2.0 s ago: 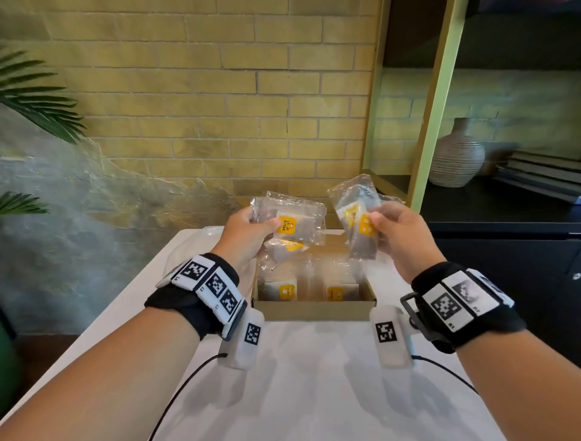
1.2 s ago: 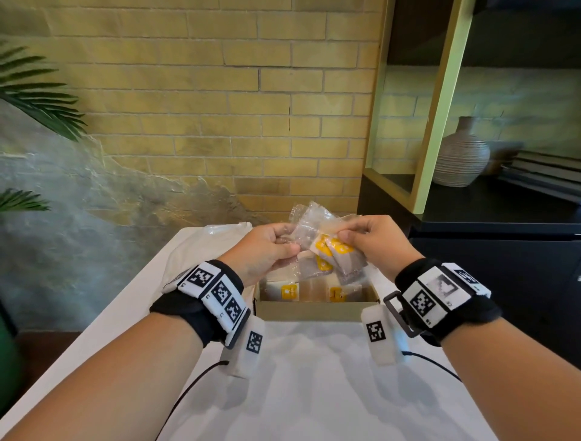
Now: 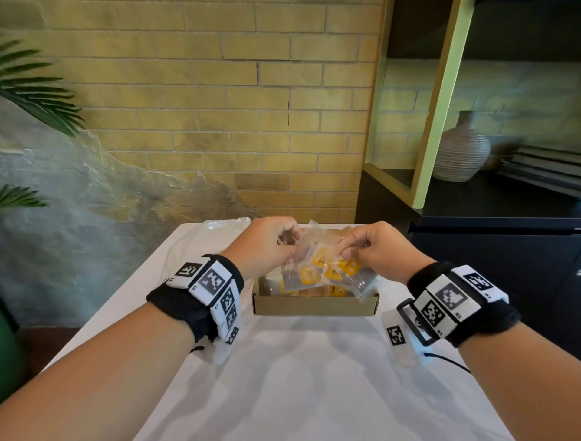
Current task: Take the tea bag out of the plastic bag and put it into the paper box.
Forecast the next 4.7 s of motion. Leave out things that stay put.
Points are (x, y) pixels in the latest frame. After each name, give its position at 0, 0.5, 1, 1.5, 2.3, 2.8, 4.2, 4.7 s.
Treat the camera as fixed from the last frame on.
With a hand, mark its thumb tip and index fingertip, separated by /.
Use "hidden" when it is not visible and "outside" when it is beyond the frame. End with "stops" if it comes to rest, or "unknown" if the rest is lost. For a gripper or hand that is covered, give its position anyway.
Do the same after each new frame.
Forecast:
bunch of wrapped tea bags: (338, 265) (338, 305) (348, 335) (343, 344) (337, 278) (338, 257) (312, 314) (311, 308)
wrapped tea bag with yellow tag: (304, 271) (289, 311) (284, 335) (284, 341) (290, 302) (301, 291) hidden hidden
left hand: (293, 247)/(302, 248) (292, 289)/(296, 285) (282, 308)/(284, 313) (288, 322)/(281, 321) (293, 291)/(284, 293) (299, 280)/(295, 282) (308, 336)/(297, 325) (304, 338)/(298, 326)
right hand: (341, 250)/(331, 251) (332, 289)/(325, 288) (340, 318)/(336, 316) (332, 324)/(318, 310) (342, 273)/(341, 275) (342, 254)/(344, 249) (319, 317)/(320, 311) (325, 322)/(328, 306)

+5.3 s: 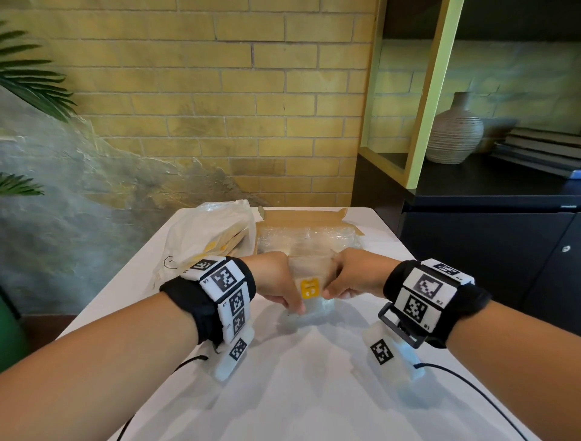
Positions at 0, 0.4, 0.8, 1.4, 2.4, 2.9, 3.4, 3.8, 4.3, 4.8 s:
bunch of wrapped tea bags: (310, 285) (309, 292) (312, 284) (309, 288) (302, 196) (309, 196) (307, 192) (309, 193) stops
wrapped tea bag with yellow tag: hidden hidden hidden hidden hidden hidden hidden (285, 188) (277, 179) (282, 177)
left hand: (303, 310)/(292, 299) (306, 317)/(295, 300) (306, 307)/(298, 292) (305, 317)/(294, 303) (315, 207)/(315, 208) (307, 205)/(312, 200) (296, 195)/(310, 195) (302, 203)/(300, 198) (298, 204)/(292, 199) (300, 199)/(298, 192)
right hand: (324, 298)/(323, 290) (325, 308)/(320, 296) (324, 306)/(323, 302) (315, 311)/(316, 301) (306, 221)/(314, 216) (311, 212)/(311, 208) (308, 210)/(308, 198) (307, 211)/(309, 198) (303, 211)/(302, 202) (310, 208)/(309, 194)

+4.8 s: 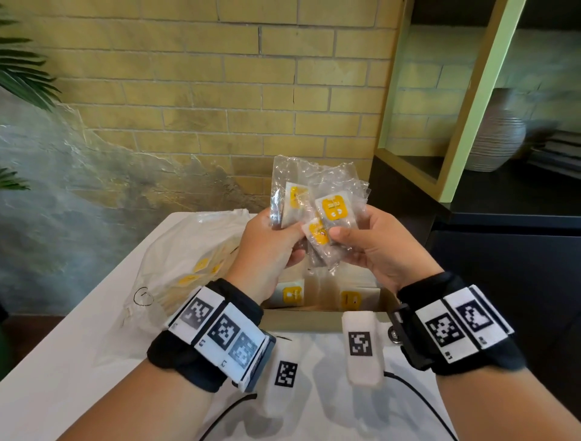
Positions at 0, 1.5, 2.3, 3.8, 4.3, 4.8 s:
bunch of wrapped tea bags: (330, 211) (343, 216) (371, 198) (309, 202) (265, 185) (278, 193)
wrapped tea bag with yellow tag: (292, 193) (286, 197) (288, 296) stops
wrapped tea bag with yellow tag: hidden (338, 243) (359, 223) (333, 251) (354, 301) (361, 301)
left hand: (313, 218)/(311, 209) (298, 221)/(295, 213) (280, 280)/(286, 278) (310, 217)/(310, 211) (277, 197)/(279, 186) (290, 205)/(293, 194)
right hand: (326, 230)/(325, 211) (344, 236)/(343, 219) (368, 215)/(365, 196) (342, 242)/(334, 226) (359, 287)/(345, 281) (369, 281)/(352, 280)

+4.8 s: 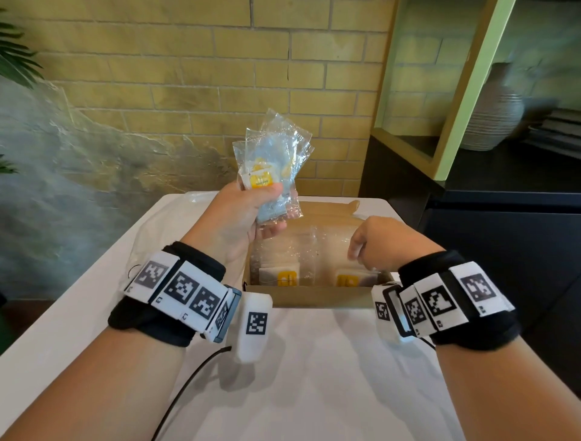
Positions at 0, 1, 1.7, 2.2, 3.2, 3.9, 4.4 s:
bunch of wrapped tea bags: (271, 169) (358, 168) (353, 188) (352, 188) (322, 205) hidden hidden
wrapped tea bag with yellow tag: hidden (282, 195) (292, 275) (285, 274) stops
wrapped tea bag with yellow tag: hidden hidden hidden hidden hidden (296, 221) (302, 207)
left hand: (283, 181)/(286, 170) (301, 201)/(300, 199) (278, 274)/(284, 269) (277, 264)/(283, 263) (304, 211)/(310, 200) (276, 200)/(293, 197) (289, 208)/(293, 194)
right hand: (362, 257)/(346, 257) (371, 170)/(366, 170) (368, 178)/(358, 177) (366, 179)/(359, 181) (338, 198)/(336, 198) (363, 192)/(365, 183) (362, 177)/(363, 178)

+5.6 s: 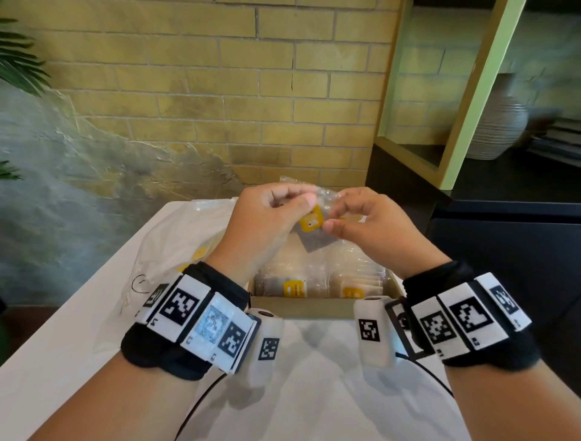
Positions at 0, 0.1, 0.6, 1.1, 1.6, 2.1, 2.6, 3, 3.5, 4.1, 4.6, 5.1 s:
wrapped tea bag with yellow tag: (296, 202) (295, 194) (309, 214) (310, 231) (321, 223) (303, 283) (307, 281) (302, 276) (298, 289) hidden hidden hidden
wrapped tea bag with yellow tag: (314, 219) (327, 197) (346, 185) (323, 232) (317, 237) (317, 283) (329, 281) (330, 281) (357, 289) (366, 398) (366, 398) (364, 375)
left hand: (315, 195)/(323, 188) (300, 185)/(311, 168) (315, 198)/(329, 185) (323, 245)/(319, 245) (323, 249)/(324, 236) (309, 277)/(312, 263) (306, 267)/(310, 262) (308, 265)/(319, 258) (312, 278)/(304, 291) (311, 295)/(304, 296) (309, 292)/(283, 304) (309, 292)/(280, 302)
right hand: (318, 223)/(325, 224) (333, 205)/(343, 214) (358, 186)/(357, 191) (332, 228)/(321, 214) (330, 238)/(324, 206) (318, 279)/(318, 263) (332, 273)/(327, 266) (340, 278)/(336, 273) (342, 265)/(341, 264) (362, 267)/(357, 274) (354, 345)/(325, 324) (370, 374)/(367, 361)

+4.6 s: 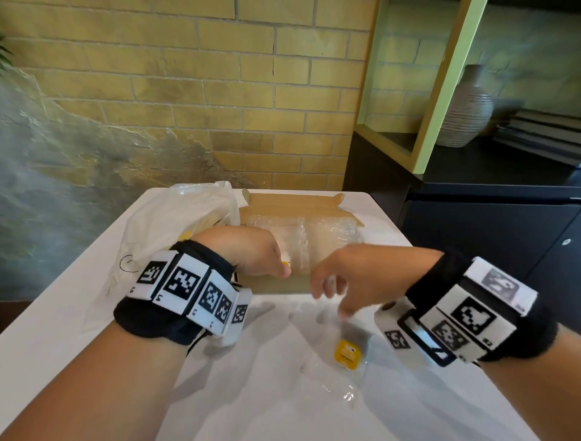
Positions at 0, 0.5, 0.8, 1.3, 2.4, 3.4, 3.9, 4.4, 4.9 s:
wrapped tea bag with yellow tag: (344, 358) (343, 338) (330, 241) hidden hidden hidden hidden hidden hidden
left hand: (292, 267)/(269, 280) (292, 268)/(265, 278) (293, 267)/(268, 270) (298, 272)/(277, 279) (295, 280)/(270, 279) (299, 301)/(287, 237) (250, 247)/(264, 227) (270, 281)/(270, 283) (295, 284)/(291, 279)
right hand: (334, 312)/(307, 295) (348, 337)/(345, 326) (329, 238)/(323, 232) (321, 276)/(313, 234) (323, 299)/(330, 282) (331, 303)/(322, 241) (356, 257)/(339, 224) (361, 267)/(347, 274) (315, 232)/(308, 238)

